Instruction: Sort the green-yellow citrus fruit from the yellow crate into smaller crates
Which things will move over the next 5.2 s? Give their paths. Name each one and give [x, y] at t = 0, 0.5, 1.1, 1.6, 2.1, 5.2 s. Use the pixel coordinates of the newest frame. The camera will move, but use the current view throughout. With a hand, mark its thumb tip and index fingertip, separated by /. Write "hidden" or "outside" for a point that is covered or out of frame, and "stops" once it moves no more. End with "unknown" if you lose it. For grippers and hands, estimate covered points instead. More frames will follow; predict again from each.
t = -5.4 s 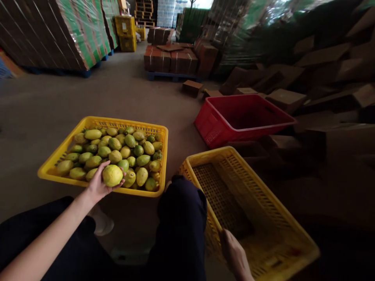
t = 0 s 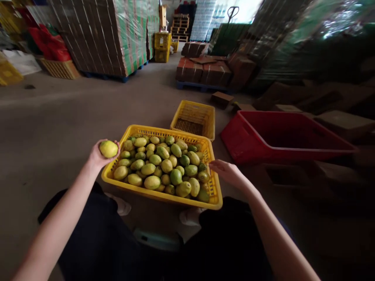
yellow lemon: [108, 148] [135, 142] [122, 141] [135, 141] [165, 147] [164, 162]
green-yellow lemon: [176, 150] [176, 150] [176, 150] [182, 139] [186, 145] [185, 164]
left hand: [109, 141]/[113, 139] [129, 129]/[134, 131] [116, 135]/[119, 132] [131, 135]/[138, 135] [170, 156]/[164, 139] [165, 150]/[167, 151]
right hand: [209, 165]/[208, 166] [208, 175]/[208, 175] [176, 142]/[181, 144] [183, 137]/[185, 136] [187, 153]/[188, 144] [187, 153]/[186, 157]

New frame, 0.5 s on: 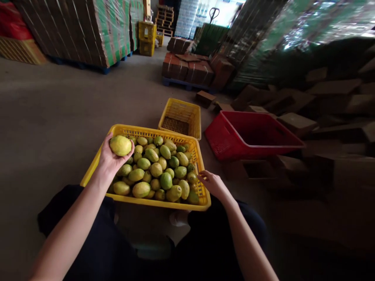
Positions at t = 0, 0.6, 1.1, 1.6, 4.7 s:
yellow lemon: [120, 145] [104, 145] [120, 144] [155, 152] [154, 166]
green-yellow lemon: [165, 152] [165, 152] [172, 141] [178, 151] [177, 171]
left hand: [113, 133]/[119, 135] [96, 140]/[100, 135] [115, 138]/[124, 139] [161, 162]/[154, 144] [155, 154]/[157, 156]
right hand: [197, 176]/[197, 177] [165, 143]/[170, 145] [173, 139]/[174, 137] [180, 160]/[179, 149] [179, 157]/[177, 162]

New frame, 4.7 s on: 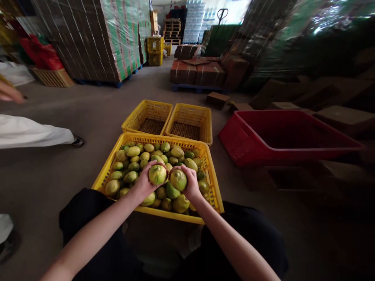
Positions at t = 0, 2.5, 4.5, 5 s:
yellow lemon: [157, 174] [149, 122] stops
green-yellow lemon: [178, 180] hidden [183, 124] [183, 124]
small yellow lemon: hidden hidden [148, 157] [138, 151]
large green-yellow lemon: [190, 165] [190, 165] [188, 158] [182, 167]
left hand: [156, 161]/[159, 163] [129, 172]/[130, 166] unknown
right hand: [181, 165]/[179, 170] [175, 174]/[176, 174] [194, 154]/[188, 153] [185, 157]/[181, 158]

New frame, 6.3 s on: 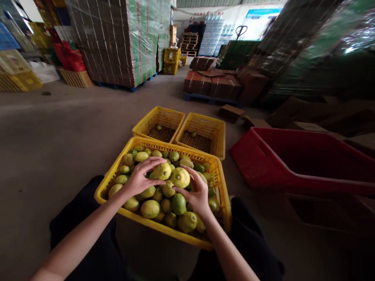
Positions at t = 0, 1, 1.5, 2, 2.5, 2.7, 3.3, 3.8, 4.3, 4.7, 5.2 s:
small yellow lemon: [162, 171] [164, 176] [164, 171] [166, 171] [163, 184] [164, 184] [150, 192] [150, 192] [143, 203] [140, 198] [160, 181]
large green-yellow lemon: hidden [182, 179] [184, 172] [184, 173] [177, 191] [181, 195] [177, 198] [172, 201] [168, 221] [170, 208] [185, 189]
left hand: [165, 182]/[167, 161] [162, 165]/[169, 178] [167, 182]/[164, 164] [164, 178]/[165, 163] [167, 176]/[168, 178] [165, 174]/[170, 181] [149, 182]/[157, 184] [150, 184]/[156, 185] [141, 190]/[147, 194] [135, 187]/[141, 188] [157, 170]/[161, 172]

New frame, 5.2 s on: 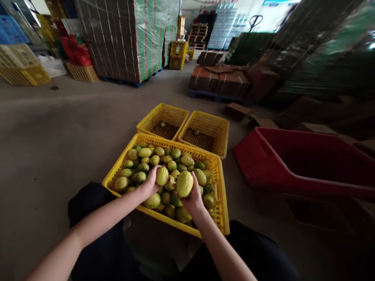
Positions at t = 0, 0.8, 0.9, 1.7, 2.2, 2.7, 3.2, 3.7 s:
small yellow lemon: [162, 176] [170, 173] [170, 174] [165, 167] [168, 166] [170, 167] [164, 170] [166, 172]
large green-yellow lemon: [185, 183] [189, 175] [189, 176] [189, 175] [195, 172] [196, 173] [191, 172] [191, 171]
left hand: [160, 165]/[163, 167] [175, 183]/[172, 166] [176, 184]/[174, 167] [164, 163]/[169, 164] [164, 162]/[171, 165] [163, 163]/[169, 163] [161, 160]/[169, 166] [164, 163]/[170, 166]
right hand: [188, 172]/[182, 175] [183, 178]/[192, 168] [183, 179]/[192, 169] [194, 171]/[188, 171] [200, 170]/[194, 172] [202, 171]/[193, 171] [198, 176]/[194, 169] [197, 175]/[196, 170]

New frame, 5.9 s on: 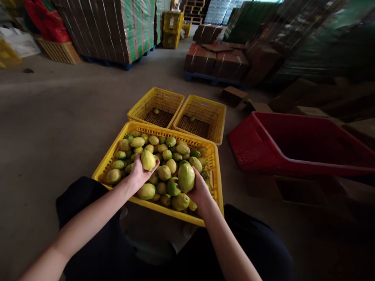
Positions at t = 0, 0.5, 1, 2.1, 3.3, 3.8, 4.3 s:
small yellow lemon: [148, 160] [145, 160] [154, 171] [156, 158] [159, 114] stops
large green-yellow lemon: [186, 177] [184, 180] [196, 183] [190, 170] [181, 180] hidden hidden
left hand: [143, 153]/[148, 152] [140, 152]/[146, 151] [152, 160]/[162, 169] [154, 149]/[164, 153] [149, 172]/[142, 171] unknown
right hand: [189, 166]/[185, 169] [189, 166]/[183, 168] [208, 172]/[193, 174] [194, 163]/[190, 163] [184, 167]/[180, 170] unknown

